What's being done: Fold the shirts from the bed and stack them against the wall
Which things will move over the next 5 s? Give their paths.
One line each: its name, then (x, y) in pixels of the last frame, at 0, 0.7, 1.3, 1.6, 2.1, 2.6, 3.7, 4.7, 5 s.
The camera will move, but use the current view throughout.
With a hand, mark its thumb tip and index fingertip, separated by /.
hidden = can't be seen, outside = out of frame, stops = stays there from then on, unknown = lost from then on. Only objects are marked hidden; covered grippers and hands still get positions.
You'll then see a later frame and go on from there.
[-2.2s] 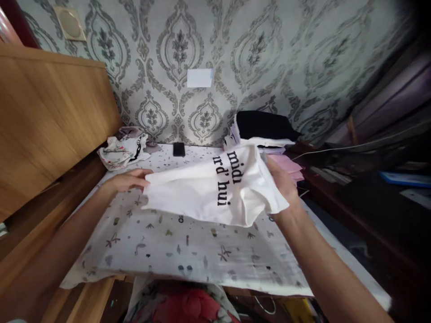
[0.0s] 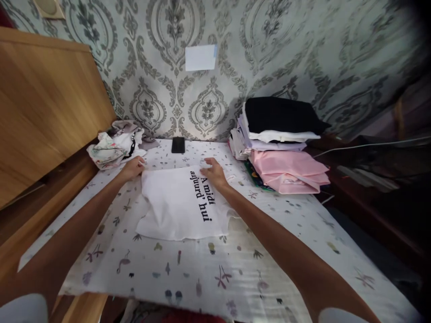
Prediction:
white tank top with black lettering: (185, 203) (187, 204) (180, 217) (180, 217) (184, 210) (186, 210) (186, 212) (198, 209) (195, 205)
left hand: (145, 167)/(145, 164) (139, 217)/(127, 218) (133, 190)/(127, 191) (148, 175)/(145, 175) (154, 169)/(156, 164) (196, 180)/(193, 176) (221, 178)/(223, 176) (195, 211)/(196, 209) (174, 237)/(182, 234)
right hand: (202, 169)/(204, 162) (239, 209)/(242, 213) (238, 200)/(240, 198) (233, 189)/(236, 193) (239, 187)/(240, 181) (241, 220)/(246, 224) (246, 224)/(241, 210) (233, 239)/(223, 237) (238, 243)/(229, 246)

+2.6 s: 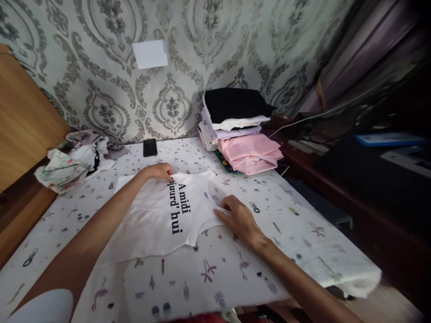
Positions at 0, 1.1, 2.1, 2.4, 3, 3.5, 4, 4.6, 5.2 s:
white tank top with black lettering: (165, 214) (166, 215) (175, 209) (172, 206) (166, 213) (169, 214) (170, 219) (171, 216) (150, 213)
left hand: (172, 180)/(168, 177) (196, 172)/(197, 170) (171, 213)/(174, 210) (155, 246)/(164, 240) (113, 267)/(120, 265) (144, 190)/(145, 180) (184, 172)/(187, 170) (193, 160)/(192, 157) (150, 181)/(149, 177)
right hand: (218, 209)/(223, 211) (222, 211)/(216, 199) (213, 229)/(204, 230) (217, 232)/(209, 237) (194, 214)/(191, 216) (177, 176)/(177, 168) (233, 195)/(234, 194) (231, 200)/(232, 200) (151, 230)/(145, 226)

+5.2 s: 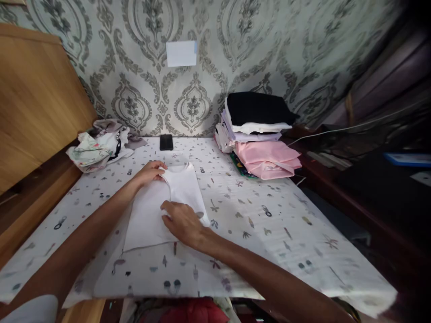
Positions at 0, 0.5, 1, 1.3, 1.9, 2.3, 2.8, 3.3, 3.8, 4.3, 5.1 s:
left hand: (167, 172)/(166, 168) (176, 195)/(180, 196) (194, 219)/(196, 218) (189, 226)/(189, 225) (172, 187)/(174, 175) (171, 188)/(173, 176) (166, 183)/(168, 174) (144, 169)/(143, 167) (164, 174)/(160, 168) (162, 174)/(156, 175) (145, 176)/(145, 174)
right hand: (166, 216)/(160, 212) (197, 204)/(194, 203) (208, 227)/(200, 220) (208, 236)/(201, 239) (165, 208)/(167, 188) (162, 213)/(166, 189) (163, 212)/(167, 191) (143, 231)/(143, 221) (191, 168)/(192, 160) (157, 218)/(159, 207) (134, 225)/(130, 227)

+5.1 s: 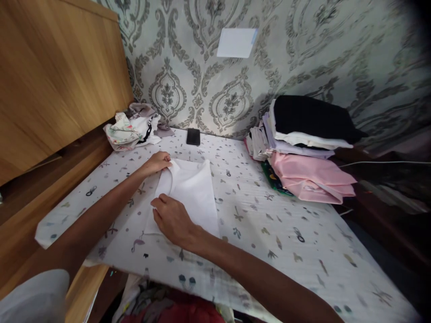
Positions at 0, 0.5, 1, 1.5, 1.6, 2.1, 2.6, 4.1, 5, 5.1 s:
left hand: (170, 165)/(170, 164) (165, 166)/(166, 166) (165, 166)/(168, 165) (204, 167)/(207, 164) (202, 170)/(205, 165) (181, 224)/(190, 204) (183, 213)/(193, 193) (176, 163)/(177, 162) (211, 160)/(210, 162) (211, 161)/(210, 162)
right hand: (157, 211)/(152, 212) (202, 172)/(197, 169) (207, 169)/(205, 164) (207, 177)/(206, 168) (212, 178)/(210, 170) (214, 233)/(212, 235) (207, 224)/(204, 214) (207, 236)/(205, 228) (229, 241)/(221, 243) (229, 242)/(220, 244)

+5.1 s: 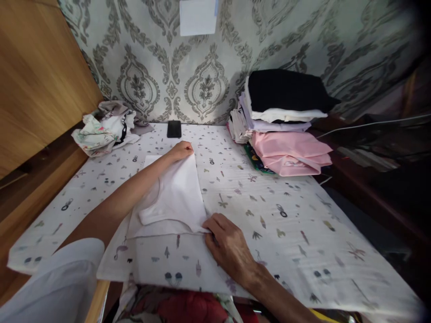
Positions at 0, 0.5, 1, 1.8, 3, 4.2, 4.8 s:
left hand: (192, 152)/(191, 154) (193, 172)/(196, 167) (183, 166)/(188, 160) (189, 156)/(188, 156) (196, 226)/(204, 213) (145, 167)/(144, 168) (152, 181)/(154, 171)
right hand: (212, 230)/(203, 234) (194, 218)/(189, 219) (190, 208)/(184, 208) (197, 176)/(193, 175) (197, 176)/(193, 174) (198, 166)/(196, 163) (191, 180)/(192, 170)

